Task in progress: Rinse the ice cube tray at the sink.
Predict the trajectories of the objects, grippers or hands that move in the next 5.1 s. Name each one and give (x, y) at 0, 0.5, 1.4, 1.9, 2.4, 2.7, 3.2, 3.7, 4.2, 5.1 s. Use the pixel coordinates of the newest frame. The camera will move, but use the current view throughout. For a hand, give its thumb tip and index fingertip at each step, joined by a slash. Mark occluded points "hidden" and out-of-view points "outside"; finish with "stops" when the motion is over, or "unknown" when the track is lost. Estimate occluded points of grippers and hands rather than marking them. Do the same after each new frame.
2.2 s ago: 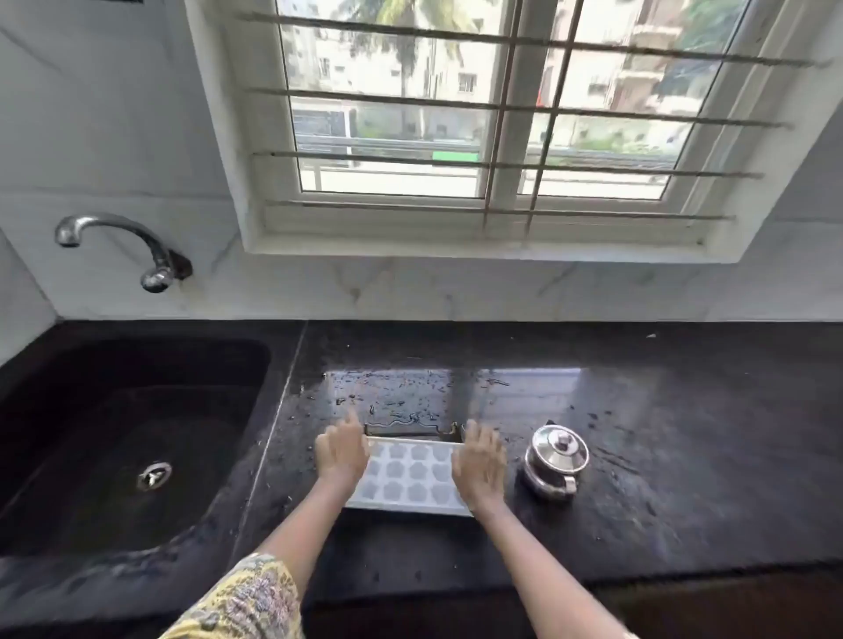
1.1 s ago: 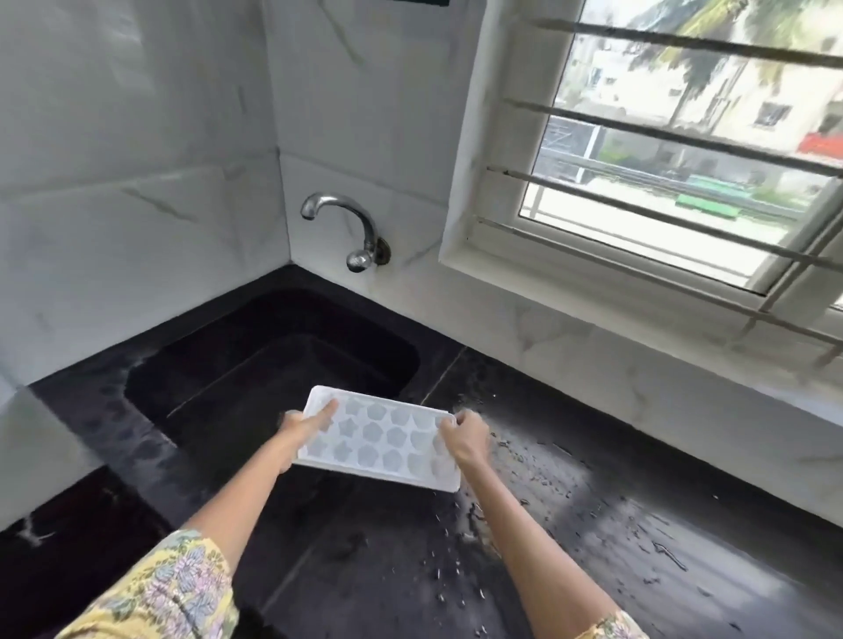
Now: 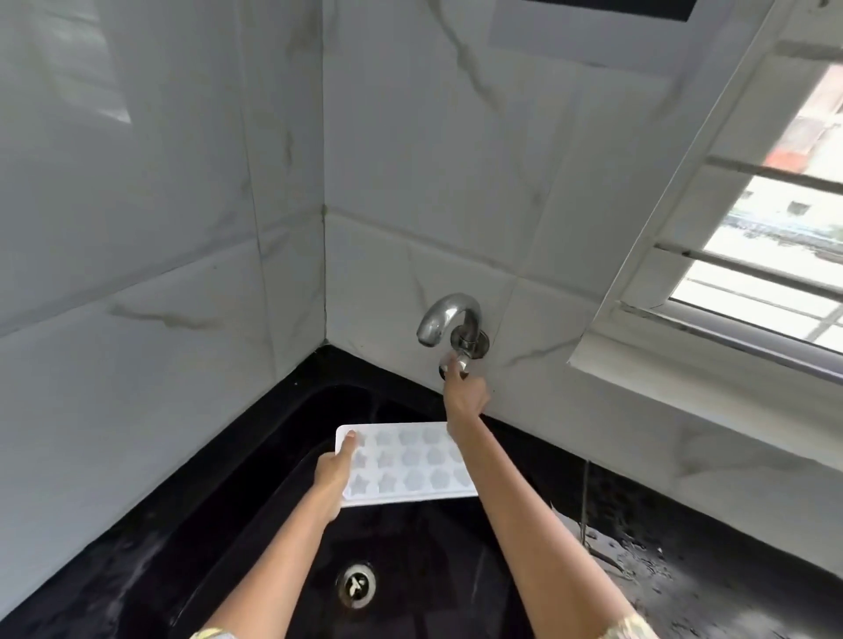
white ice cube tray: (410, 462) (435, 451) (464, 436) (438, 435) (421, 431) (428, 448) (411, 439) (404, 435) (407, 453) (390, 448)
left hand: (353, 433)/(355, 458) (351, 421)/(356, 442) (372, 402)/(396, 424) (351, 403)/(373, 431) (336, 402)/(346, 426) (341, 407)/(350, 434) (316, 406)/(329, 432) (311, 401)/(318, 424) (313, 415)/(325, 441) (291, 417)/(308, 441)
right hand: (451, 355)/(449, 381) (425, 410)/(416, 400) (386, 435)/(375, 394) (364, 427)/(381, 433) (355, 430)/(386, 420) (355, 424)/(391, 412) (366, 427)/(395, 405) (357, 427)/(389, 412) (373, 435)/(393, 427) (372, 433)/(406, 400)

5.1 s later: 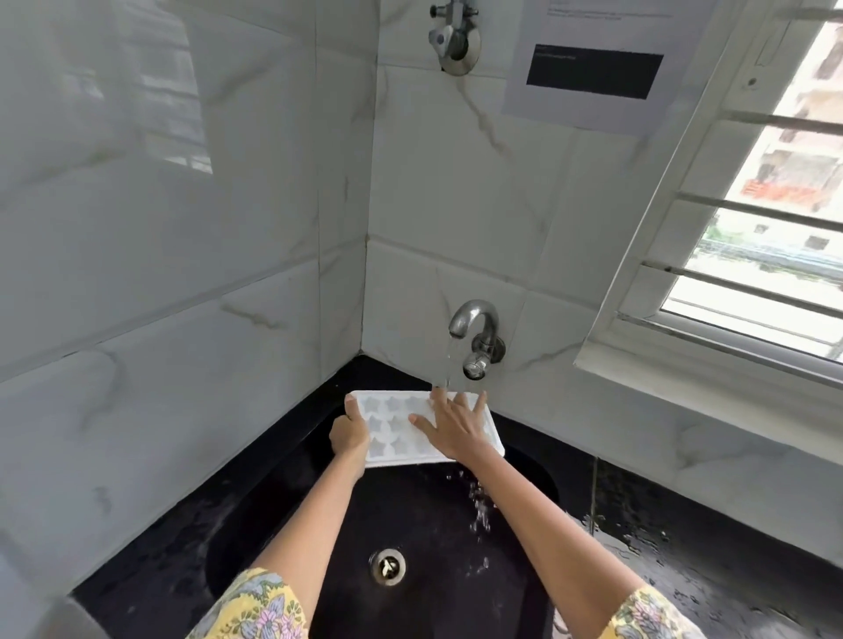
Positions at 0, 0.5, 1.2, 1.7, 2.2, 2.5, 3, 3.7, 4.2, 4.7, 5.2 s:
white ice cube tray: (424, 427) (419, 420) (412, 418) (410, 424) (401, 422) (389, 423) (360, 447) (381, 432) (380, 430) (381, 431) (389, 425)
left hand: (347, 396)/(356, 421) (343, 388)/(348, 412) (329, 393)/(336, 416) (330, 398)/(336, 421) (322, 399)/(331, 420) (312, 399)/(324, 422) (388, 490)/(377, 467) (342, 422)/(343, 447) (331, 419)/(339, 444) (329, 422)/(336, 441) (336, 410)/(339, 433)
right hand: (411, 412)/(436, 389) (406, 405)/(431, 393) (425, 398)/(438, 391) (427, 398)/(437, 399) (432, 398)/(448, 390) (426, 411)/(435, 393) (456, 457)/(444, 462) (423, 420)/(430, 405) (426, 413)/(435, 388) (433, 417)/(436, 393) (428, 419)/(423, 400)

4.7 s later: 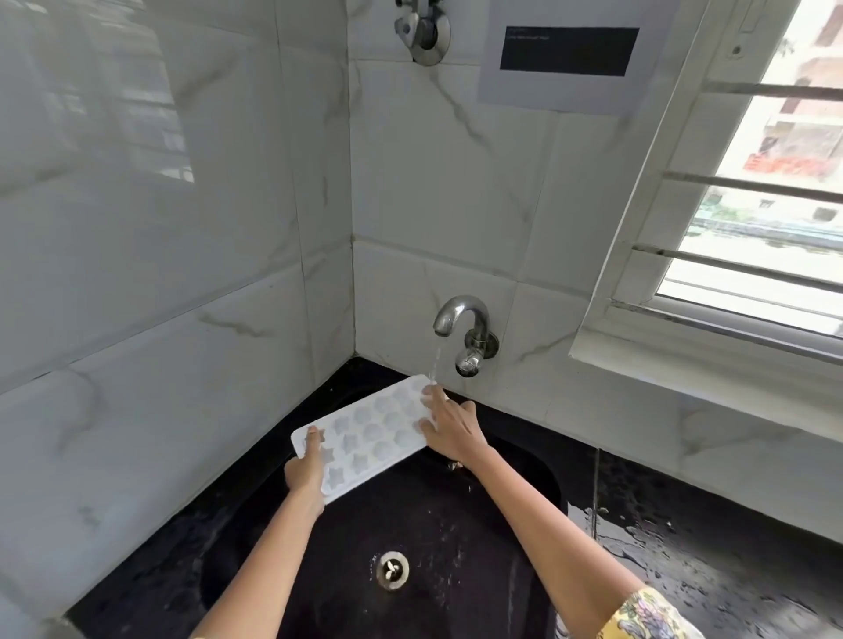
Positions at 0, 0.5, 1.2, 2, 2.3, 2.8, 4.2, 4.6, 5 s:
white ice cube tray: (373, 435) (380, 428) (395, 419) (406, 411) (406, 413) (416, 406) (449, 395) (445, 385) (474, 383)
left hand: (318, 428)/(328, 447) (324, 416)/(330, 439) (340, 410)/(345, 437) (347, 404)/(352, 432) (349, 403)/(355, 428) (357, 398)/(364, 424) (390, 367)/(394, 388) (385, 364)/(388, 386) (415, 353)/(421, 377)
right hand: (425, 417)/(428, 393) (420, 420)/(415, 401) (421, 409)/(429, 395) (407, 411)/(421, 395) (392, 413)/(419, 401) (404, 407)/(426, 391) (418, 400)/(441, 388) (410, 398)/(438, 378) (439, 391)/(444, 355)

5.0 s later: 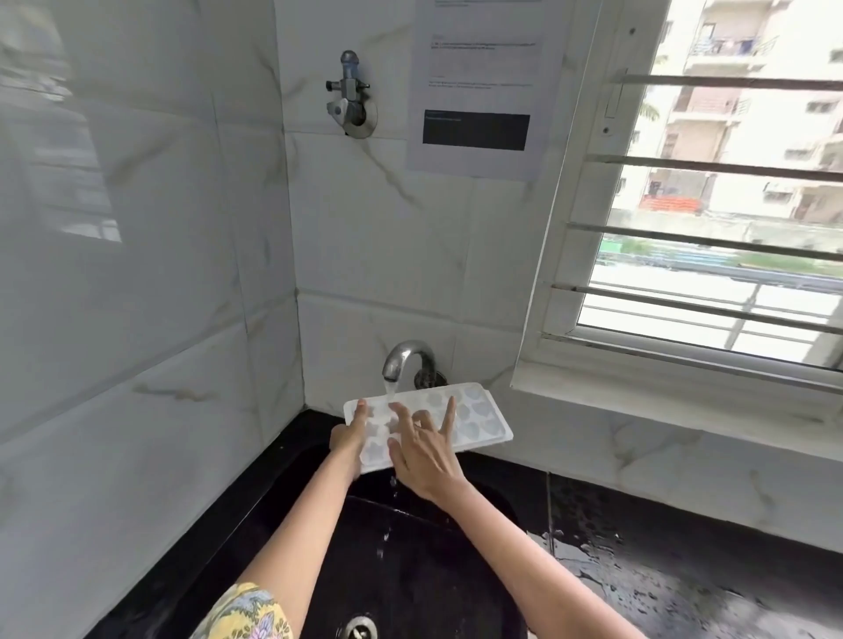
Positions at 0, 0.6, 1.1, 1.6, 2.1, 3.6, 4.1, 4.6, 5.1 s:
white ice cube tray: (427, 424) (427, 432) (438, 432) (355, 480) (304, 507) (327, 483) (341, 473) (342, 462) (343, 471)
left hand: (367, 401)/(374, 424) (362, 411)/(362, 435) (365, 404)/(383, 429) (349, 426)/(323, 445) (308, 481)/(291, 479) (256, 475)/(269, 501) (279, 475)/(299, 500) (279, 465)/(295, 492) (279, 471)/(294, 499)
right hand: (392, 437)/(395, 400) (375, 435)/(391, 392) (371, 438)/(378, 431) (436, 434)/(432, 443) (399, 446)/(389, 449) (404, 471)/(387, 432) (397, 471)/(390, 452) (408, 465)/(389, 433) (410, 474)/(389, 440)

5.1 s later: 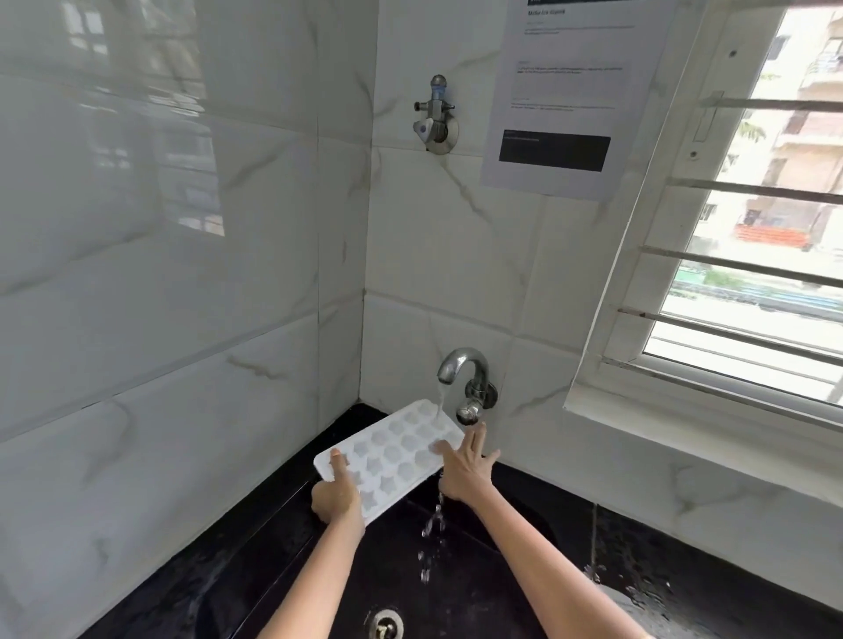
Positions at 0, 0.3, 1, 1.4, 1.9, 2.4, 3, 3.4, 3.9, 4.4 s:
white ice cube tray: (391, 461) (389, 454) (402, 444) (400, 461) (401, 457) (412, 452) (409, 445) (398, 432) (401, 425) (399, 421)
left hand: (335, 450)/(344, 480) (334, 449)/(349, 480) (354, 444)/(376, 471) (351, 466)/(380, 487) (382, 448)/(389, 462) (393, 448)/(397, 456) (391, 440)/(394, 449) (380, 433)/(384, 443) (381, 423)/(384, 433) (384, 422)/(387, 432)
right hand: (453, 477)/(436, 441) (449, 474)/(430, 434) (445, 473)/(431, 437) (430, 459)/(424, 450) (430, 440)/(422, 429) (434, 453)/(434, 445) (409, 451)/(430, 440) (420, 450)/(434, 443) (422, 447)/(433, 433) (418, 445)/(432, 435)

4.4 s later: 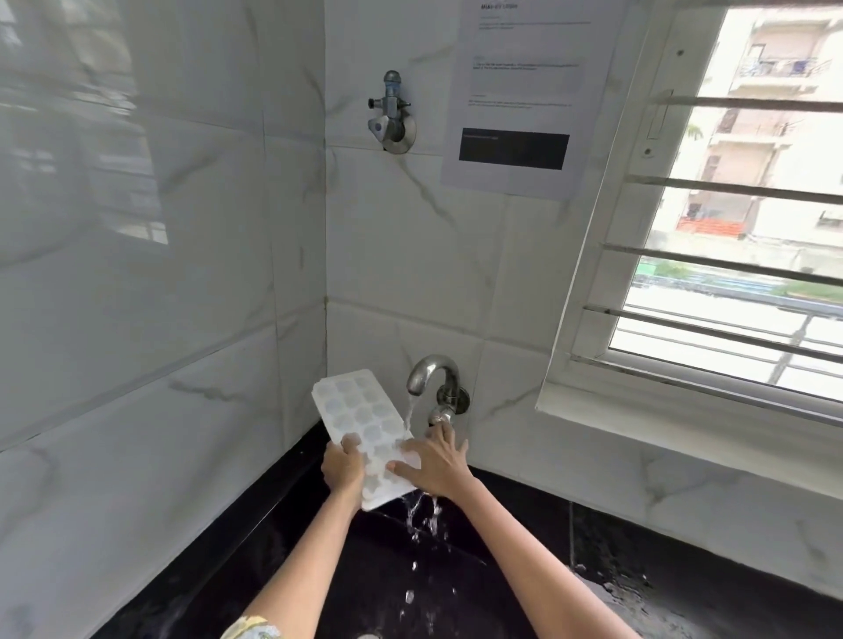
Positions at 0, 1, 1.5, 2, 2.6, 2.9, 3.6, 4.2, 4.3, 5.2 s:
white ice cube tray: (369, 436) (384, 453) (413, 495) (412, 522) (376, 505) (396, 507) (377, 516) (392, 516) (387, 520) (408, 476)
left hand: (353, 438)/(356, 448) (366, 454)/(367, 460) (435, 490)/(413, 483) (427, 464)/(421, 455) (316, 462)/(315, 500) (327, 480)/(335, 513) (286, 487)/(340, 512) (331, 532)/(333, 501) (326, 534)/(331, 509) (426, 440)/(411, 432)
right hand: (389, 462)/(405, 448) (421, 456)/(433, 461) (431, 491)/(426, 503) (437, 495)/(424, 517) (395, 466)/(408, 486) (333, 493)/(337, 467) (446, 496)/(444, 490) (456, 470)/(443, 490) (447, 469)/(432, 490) (458, 441)/(445, 462)

